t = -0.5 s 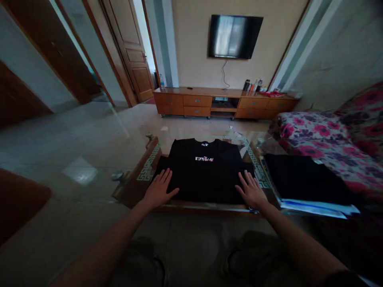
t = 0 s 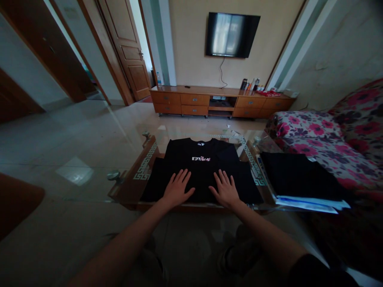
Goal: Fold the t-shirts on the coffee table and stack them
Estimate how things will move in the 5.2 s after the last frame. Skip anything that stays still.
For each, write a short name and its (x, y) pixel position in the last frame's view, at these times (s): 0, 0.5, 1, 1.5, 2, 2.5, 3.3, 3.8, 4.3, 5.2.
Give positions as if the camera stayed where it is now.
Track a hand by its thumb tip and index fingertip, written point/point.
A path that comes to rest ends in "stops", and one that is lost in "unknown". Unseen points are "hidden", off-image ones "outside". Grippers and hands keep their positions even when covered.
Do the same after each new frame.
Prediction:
black t-shirt with chest logo: (202, 173) (202, 173) (202, 173) (202, 173) (202, 173) (201, 173) (202, 170) (202, 168) (204, 188) (204, 187)
left hand: (194, 189)/(192, 173) (192, 191)/(191, 175) (170, 183)/(169, 170) (169, 172)/(166, 163) (167, 171)/(163, 160) (168, 153)/(164, 148) (173, 141)/(173, 140) (168, 142)/(166, 140) (148, 178)/(150, 175) (163, 169)/(160, 167)
right hand: (210, 187)/(215, 173) (209, 195)/(210, 179) (240, 186)/(245, 174) (235, 174)/(240, 165) (234, 173)/(241, 164) (237, 154)/(240, 151) (231, 141)/(231, 144) (240, 143)/(240, 144) (256, 181)/(253, 180) (247, 169)/(249, 172)

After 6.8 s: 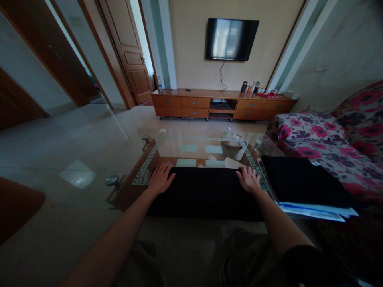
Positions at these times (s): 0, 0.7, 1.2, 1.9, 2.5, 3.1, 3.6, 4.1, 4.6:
left hand: (173, 175)/(172, 165) (188, 178)/(187, 170) (201, 180)/(201, 168) (168, 175)/(161, 164) (184, 185)/(185, 173) (200, 190)/(202, 177) (204, 196)/(207, 181) (180, 184)/(181, 172) (168, 175)/(164, 166)
right hand: (238, 172)/(239, 169) (218, 177)/(221, 169) (196, 174)/(200, 165) (234, 176)/(243, 167) (218, 185)/(223, 173) (208, 188)/(212, 174) (204, 193)/(206, 179) (232, 184)/(233, 173) (236, 180)/(243, 171)

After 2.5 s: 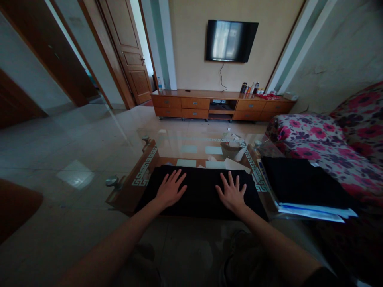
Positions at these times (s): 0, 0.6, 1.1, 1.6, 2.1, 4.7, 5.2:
black t-shirt with chest logo: (202, 192) (202, 192) (202, 192) (202, 192) (202, 192) (212, 183) (212, 183)
left hand: (185, 186)/(186, 174) (200, 190)/(202, 178) (204, 196)/(207, 182) (180, 184)/(182, 173) (169, 176)/(164, 167) unknown
right hand: (219, 186)/(224, 174) (209, 189)/(213, 175) (205, 193)/(207, 180) (232, 184)/(233, 174) (236, 181)/(244, 171) (222, 176)/(222, 171) (225, 177)/(224, 172)

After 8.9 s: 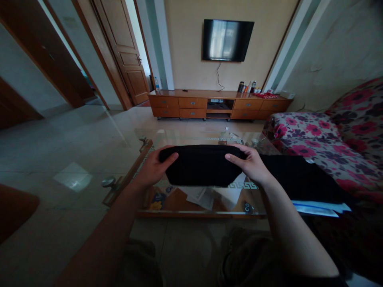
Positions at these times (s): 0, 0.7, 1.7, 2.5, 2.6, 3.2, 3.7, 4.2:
black t-shirt with chest logo: (203, 165) (203, 186) (202, 185) (202, 185) (202, 185) (202, 185) (205, 185) (209, 187)
left hand: (178, 156)/(180, 151) (172, 204)/(183, 203) (197, 183)/(193, 169) (199, 178)/(200, 165) (199, 178)/(200, 165) (194, 193)/(194, 179) (188, 196)/(188, 181) (189, 202)/(192, 191)
right hand: (228, 158)/(226, 149) (221, 203)/(223, 198) (208, 181)/(212, 170) (202, 177)/(204, 166) (202, 178)/(204, 166) (210, 185)/(216, 173) (221, 184)/(232, 180) (222, 183)/(224, 183)

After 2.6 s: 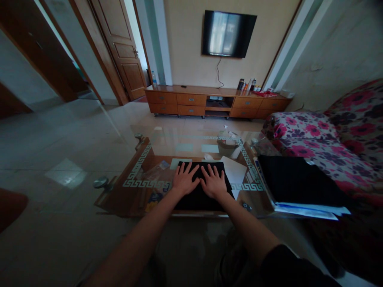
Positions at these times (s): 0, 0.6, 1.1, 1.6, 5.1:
black t-shirt with chest logo: (200, 188) (200, 188) (203, 188) (208, 191) (293, 180)
left hand: (197, 179)/(198, 166) (193, 196)/(192, 180) (185, 199)/(185, 183) (187, 206)/(190, 193) (195, 227)/(193, 227)
right hand: (200, 179)/(203, 167) (208, 187)/(215, 175) (221, 186)/(231, 182) (222, 185)/(223, 185) (315, 172)/(322, 170)

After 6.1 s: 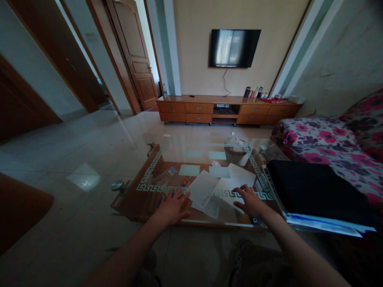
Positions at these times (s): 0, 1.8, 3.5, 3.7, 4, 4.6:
black t-shirt with chest logo: (316, 192) (308, 178) (131, 167) (129, 171) stops
black t-shirt with white tag: hidden hidden hidden (308, 189) (284, 176) (194, 179)
left hand: (189, 213)/(189, 194) (202, 192)/(207, 182) (149, 176)/(147, 178) (151, 174)/(151, 176) (188, 178)/(191, 172) (166, 166)/(169, 163)
right hand: (237, 203)/(233, 192) (308, 167)/(303, 166) unknown

